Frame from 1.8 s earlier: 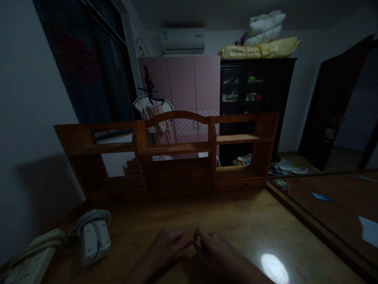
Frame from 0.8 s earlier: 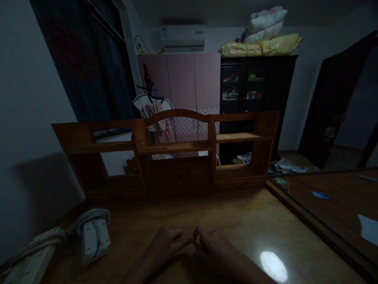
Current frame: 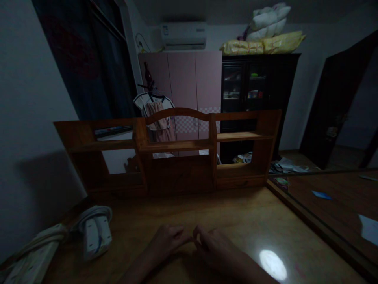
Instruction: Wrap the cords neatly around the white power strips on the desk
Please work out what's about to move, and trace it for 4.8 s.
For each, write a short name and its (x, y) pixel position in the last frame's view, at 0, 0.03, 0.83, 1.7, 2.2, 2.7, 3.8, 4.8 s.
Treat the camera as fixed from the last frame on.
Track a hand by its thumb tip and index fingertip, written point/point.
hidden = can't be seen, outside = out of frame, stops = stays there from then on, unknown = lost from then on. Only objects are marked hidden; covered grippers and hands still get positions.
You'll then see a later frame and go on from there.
small white power strip with cord: (96, 232) (96, 232) (96, 232) (96, 232) hidden hidden (189, 215) (186, 212)
left hand: (190, 237)/(178, 243) (191, 237)/(178, 243) (191, 238)/(178, 244) (143, 201)/(141, 200) unknown
right hand: (200, 245)/(195, 240) (200, 245)/(195, 239) (200, 245)/(196, 241) (209, 228)/(206, 223) (206, 228)/(203, 224) (205, 229)/(201, 223) (207, 218)/(207, 218) (215, 207)/(215, 208)

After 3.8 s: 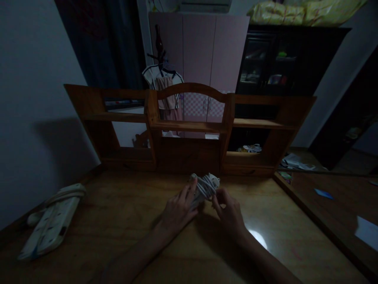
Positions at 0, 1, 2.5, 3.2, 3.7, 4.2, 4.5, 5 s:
small white power strip with cord: (200, 192) (198, 189) (190, 181) (216, 210) (187, 179) (226, 227) (228, 240) (223, 228)
left hand: (194, 207)/(196, 181) (196, 204)/(186, 175) (190, 194)/(180, 174) (201, 224)/(207, 200) (189, 194)/(175, 172) (202, 234)/(213, 221) (205, 236)/(224, 239) (205, 230)/(220, 221)
right hand: (214, 198)/(214, 198) (223, 189)/(223, 190) (226, 187)/(225, 180) (227, 186)/(225, 183) (231, 184)/(225, 183) (218, 203)/(211, 192) (219, 198)/(210, 187) (228, 196)/(225, 181)

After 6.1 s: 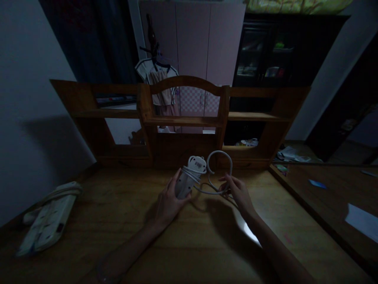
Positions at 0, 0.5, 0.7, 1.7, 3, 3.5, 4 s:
small white power strip with cord: (190, 177) (207, 192) (207, 193) (196, 183) (177, 173) (197, 184) (198, 187)
left hand: (189, 192)/(180, 169) (195, 207)/(199, 188) (195, 208)/(198, 185) (193, 198)/(184, 173) (180, 181)/(174, 174) (192, 203)/(186, 177) (194, 208)/(189, 181)
right hand: (226, 176)/(220, 183) (226, 178)/(225, 178) (235, 175)/(235, 173) (204, 199)/(199, 198) (224, 178)/(218, 170) (210, 192)/(204, 187) (211, 190)/(207, 188)

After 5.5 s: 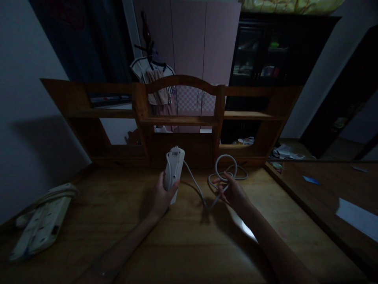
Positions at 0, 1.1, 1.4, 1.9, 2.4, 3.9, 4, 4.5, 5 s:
small white power strip with cord: (174, 172) (198, 187) (186, 175) (173, 168) (177, 169) (198, 190) (195, 188) (187, 183) (188, 184)
left hand: (178, 180)/(169, 171) (191, 201)/(191, 179) (185, 189)/(177, 171) (178, 180)/(166, 170) (180, 182)/(168, 170) (195, 207)/(187, 179) (193, 204)/(185, 176) (185, 196)/(176, 171) (185, 199)/(181, 178)
right hand: (224, 173)/(215, 182) (219, 176)/(216, 172) (242, 170)/(243, 167) (263, 173)/(262, 169) unknown

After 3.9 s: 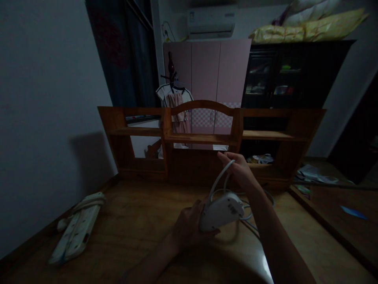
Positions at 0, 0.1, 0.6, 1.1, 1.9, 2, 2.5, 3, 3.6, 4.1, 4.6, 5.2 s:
small white power strip with cord: (220, 212) (218, 210) (209, 203) (209, 204) (208, 201) (207, 201) (208, 203) (185, 194) (181, 190) (183, 189) (192, 194) (214, 208)
left hand: (215, 232)/(208, 200) (214, 228)/(206, 196) (205, 217)/(197, 190) (205, 221)/(202, 198) (208, 216)/(201, 191) (207, 215)/(200, 190) (207, 217)/(201, 193) (190, 194)/(176, 178) (187, 189)/(173, 176) (189, 190)/(175, 177) unknown
right hand: (220, 154)/(228, 165) (220, 153)/(229, 165) (218, 155)/(226, 166) (214, 160)/(222, 170) (216, 158)/(222, 168) (216, 158)/(223, 168) (213, 160)/(221, 170) (201, 174)/(201, 174) (204, 185)/(202, 185) (207, 189)/(203, 191) (204, 199)/(200, 201) (220, 192)/(223, 190)

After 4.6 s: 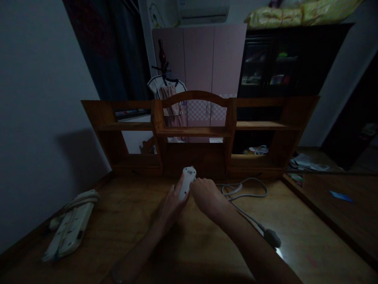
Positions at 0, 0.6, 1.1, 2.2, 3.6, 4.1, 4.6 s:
small white power strip with cord: (186, 186) (208, 199) (206, 197) (183, 179) (180, 179) stops
right hand: (197, 191)/(194, 193) (213, 183)/(217, 181) (209, 176)/(211, 177) (185, 177)/(196, 186) (180, 175)/(193, 183) (180, 174)/(186, 163) (180, 176)/(189, 172)

